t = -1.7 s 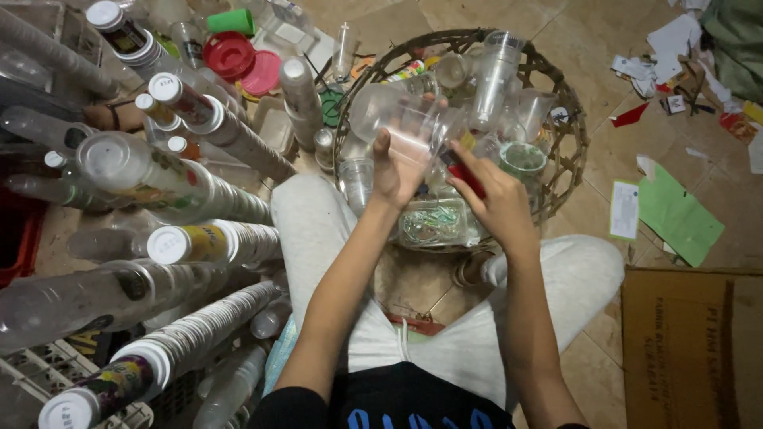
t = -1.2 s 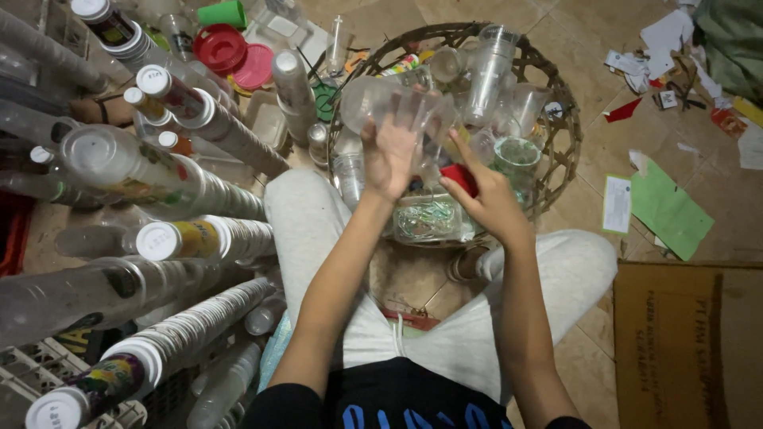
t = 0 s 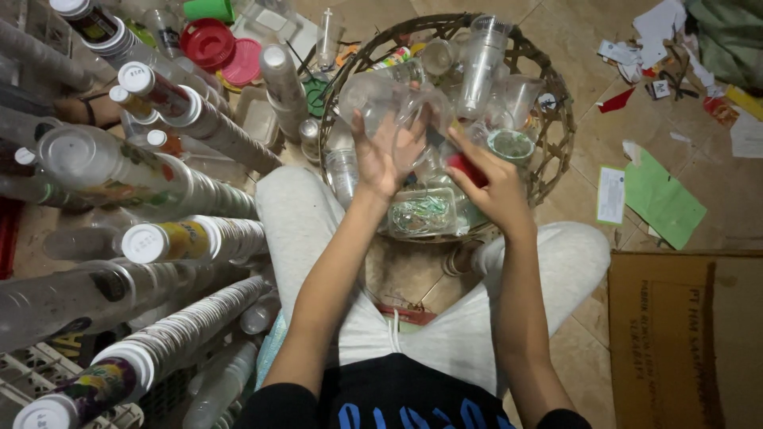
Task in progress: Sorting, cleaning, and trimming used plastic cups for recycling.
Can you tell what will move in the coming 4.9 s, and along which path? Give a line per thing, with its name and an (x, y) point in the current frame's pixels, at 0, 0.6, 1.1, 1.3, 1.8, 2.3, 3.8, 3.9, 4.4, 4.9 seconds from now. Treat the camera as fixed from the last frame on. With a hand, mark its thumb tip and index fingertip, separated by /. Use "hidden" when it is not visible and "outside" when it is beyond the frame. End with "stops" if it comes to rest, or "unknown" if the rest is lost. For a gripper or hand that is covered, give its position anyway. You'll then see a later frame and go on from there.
clear plastic cup: (391, 108) (393, 115) (396, 114) (398, 113) (409, 114) (381, 106) (393, 101) (392, 99) (385, 106) (377, 107)
red-handled utility knife: (464, 167) (463, 166) (462, 154) (462, 149) (470, 138) (458, 168) (470, 166) (471, 165) (463, 173) (458, 170)
left hand: (350, 109)/(402, 87) (351, 110)/(403, 88) (357, 114)/(411, 90) (354, 109)/(413, 94) (367, 109)/(425, 93) (331, 106)/(383, 77) (344, 109)/(395, 83) (360, 112)/(392, 84) (363, 121)/(390, 80) (383, 129)/(391, 74)
right hand: (450, 170)/(454, 135) (446, 168)/(445, 140) (455, 157)/(451, 132) (456, 155)/(452, 130) (460, 147)/(462, 123) (448, 177)/(439, 143) (455, 169)/(449, 143) (456, 169)/(451, 142) (449, 174)/(441, 149) (443, 170)/(432, 147)

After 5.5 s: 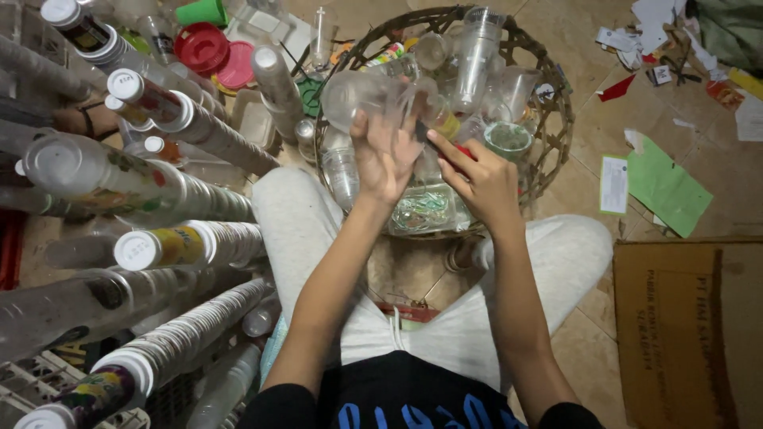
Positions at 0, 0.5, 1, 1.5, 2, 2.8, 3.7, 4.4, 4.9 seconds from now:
clear plastic cup: (376, 110) (382, 110) (391, 108) (391, 119) (403, 122) (401, 115) (387, 118) (393, 120) (404, 124)
left hand: (355, 111)/(388, 85) (347, 107)/(389, 91) (354, 111)/(396, 99) (344, 111)/(390, 99) (362, 115)/(414, 106) (366, 103)/(412, 104) (343, 108)/(389, 102) (360, 106)/(405, 109) (362, 110)/(411, 111)
right hand: (440, 162)/(429, 138) (439, 164)/(444, 125) (445, 163)/(460, 115) (445, 169)/(454, 121) (450, 157)/(465, 113) (448, 158)/(460, 116) (443, 159)/(441, 130) (450, 157)/(443, 136) (448, 160)/(452, 126)

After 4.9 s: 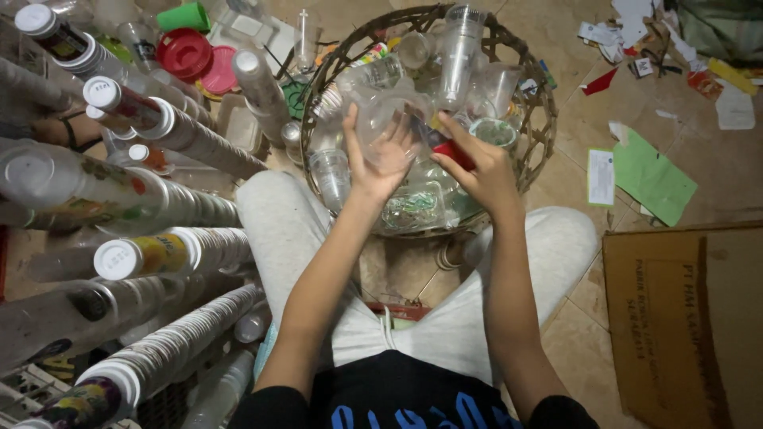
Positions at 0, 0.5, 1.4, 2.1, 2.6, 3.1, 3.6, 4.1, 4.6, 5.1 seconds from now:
clear plastic cup: (391, 123) (388, 117) (380, 122) (384, 121) (365, 111) (338, 101) (337, 97) (328, 97) stops
red-handled utility knife: (449, 150) (441, 144) (450, 156) (452, 152) (461, 137) (430, 196) (439, 185) (435, 181) (447, 175) (449, 173)
left hand: (348, 110)/(398, 110) (354, 102)/(394, 108) (350, 101)/(390, 113) (356, 102)/(396, 111) (327, 95)/(371, 96) (293, 98)/(342, 81) (295, 97)/(346, 78) (282, 99)/(335, 83) stops
right hand: (435, 157)/(438, 122) (432, 149)/(425, 127) (439, 161)/(445, 125) (439, 157)/(436, 128) (453, 144)/(450, 118) (415, 195)/(423, 195) (440, 198)/(446, 195) (441, 188)/(440, 184) (443, 184)/(446, 181) (444, 181)/(446, 181)

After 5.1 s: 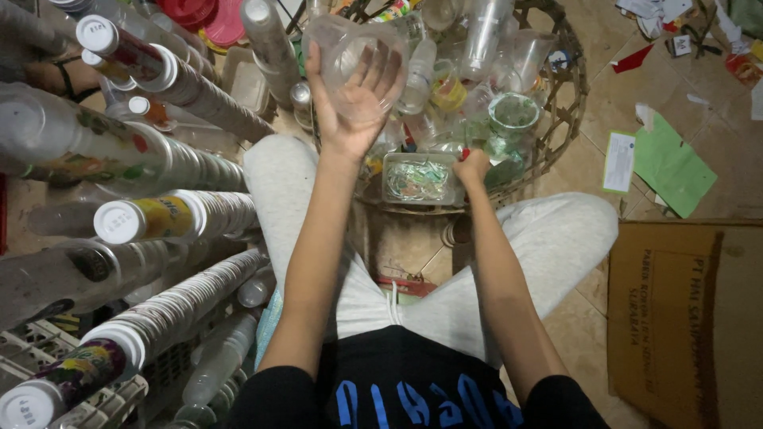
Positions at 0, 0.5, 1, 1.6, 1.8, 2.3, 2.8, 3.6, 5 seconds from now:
clear plastic cup: (355, 62) (354, 65) (367, 69) (391, 76) (392, 73) (380, 74) (398, 85) (396, 103) (399, 106)
red-handled utility knife: (465, 154) (468, 158) (456, 161) (451, 163) (455, 162) (485, 136) (502, 160) (486, 185) (491, 178)
small clear rectangular tub of plastic scraps: (421, 179) (422, 181) (420, 186) (417, 191) (420, 192) (445, 224) stops
left hand: (309, 61)/(366, 47) (304, 62)/(362, 49) (321, 64)/(377, 52) (338, 78)/(410, 51) (339, 70)/(404, 57) (324, 81)/(392, 41) (359, 102)/(399, 46) (381, 144)/(411, 61) (382, 149)/(411, 60)
right hand: (460, 163)/(461, 162) (462, 168)/(464, 168) (456, 169)/(458, 168) (452, 175)/(454, 171) (453, 170)/(457, 171) (458, 134)/(471, 148) (497, 163)/(488, 160) (456, 174)/(475, 178) (453, 165)/(490, 184)

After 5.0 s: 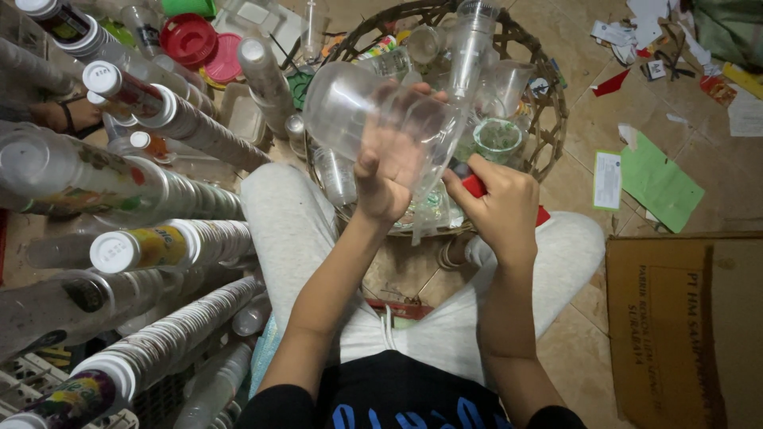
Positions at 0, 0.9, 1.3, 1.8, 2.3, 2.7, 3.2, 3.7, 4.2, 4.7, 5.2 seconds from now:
clear plastic cup: (384, 120) (384, 120) (381, 116) (422, 134) (422, 134) (420, 120) (418, 128) (429, 141) (419, 126) (415, 120) (401, 126)
red-handled utility knife: (476, 186) (473, 176) (472, 179) (490, 166) (503, 168) (521, 163) (503, 166) (516, 171) (525, 188) (506, 204) (463, 202)
left hand: (369, 160)/(393, 79) (369, 140)/(399, 85) (361, 130)/(399, 83) (409, 139)/(425, 109) (412, 144)/(433, 103) (391, 114)/(435, 94) (411, 147)/(418, 96) (425, 148)/(418, 107) (390, 119)/(433, 113) (399, 121)/(438, 105) (375, 125)/(415, 104)
right hand: (439, 174)/(475, 191) (441, 166)/(474, 182) (440, 173)/(473, 185) (440, 141)/(477, 161) (484, 148)/(496, 174) (475, 142)/(511, 170) (468, 148)/(492, 170) (482, 147)/(508, 177) (485, 166)/(518, 193) (476, 181)/(498, 208) (441, 197)/(452, 201)

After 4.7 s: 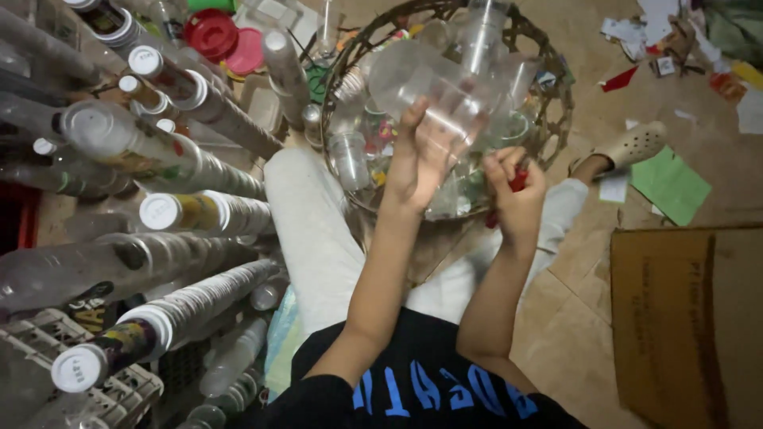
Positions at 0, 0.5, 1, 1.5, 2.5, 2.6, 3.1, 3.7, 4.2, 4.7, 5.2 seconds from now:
clear plastic cup: (432, 95) (418, 100) (410, 121) (418, 132) (404, 136) (403, 135) (405, 140) (418, 139) (420, 141) (428, 142) (419, 139)
red-handled utility knife: (516, 181) (474, 178) (472, 180) (475, 189) (477, 190) (478, 189) (479, 186) (483, 190) (483, 189) (482, 181) (474, 182)
left hand: (416, 94)/(453, 82) (393, 98)/(432, 79) (375, 113)/(422, 101) (387, 121)/(428, 119) (371, 127)/(409, 118) (368, 126)/(409, 118) (372, 131)/(409, 124) (383, 127)/(426, 128) (386, 125)/(432, 127) (399, 121)/(436, 127) (386, 121)/(429, 127)
right hand: (488, 158)/(508, 185) (453, 172)/(464, 179) (449, 175)/(467, 183) (454, 183)/(470, 193) (457, 192)/(474, 170) (455, 190)/(468, 168) (460, 185)/(458, 180) (463, 182)/(461, 178) (462, 181)/(460, 178) (467, 176)/(465, 169) (457, 180)/(462, 173)

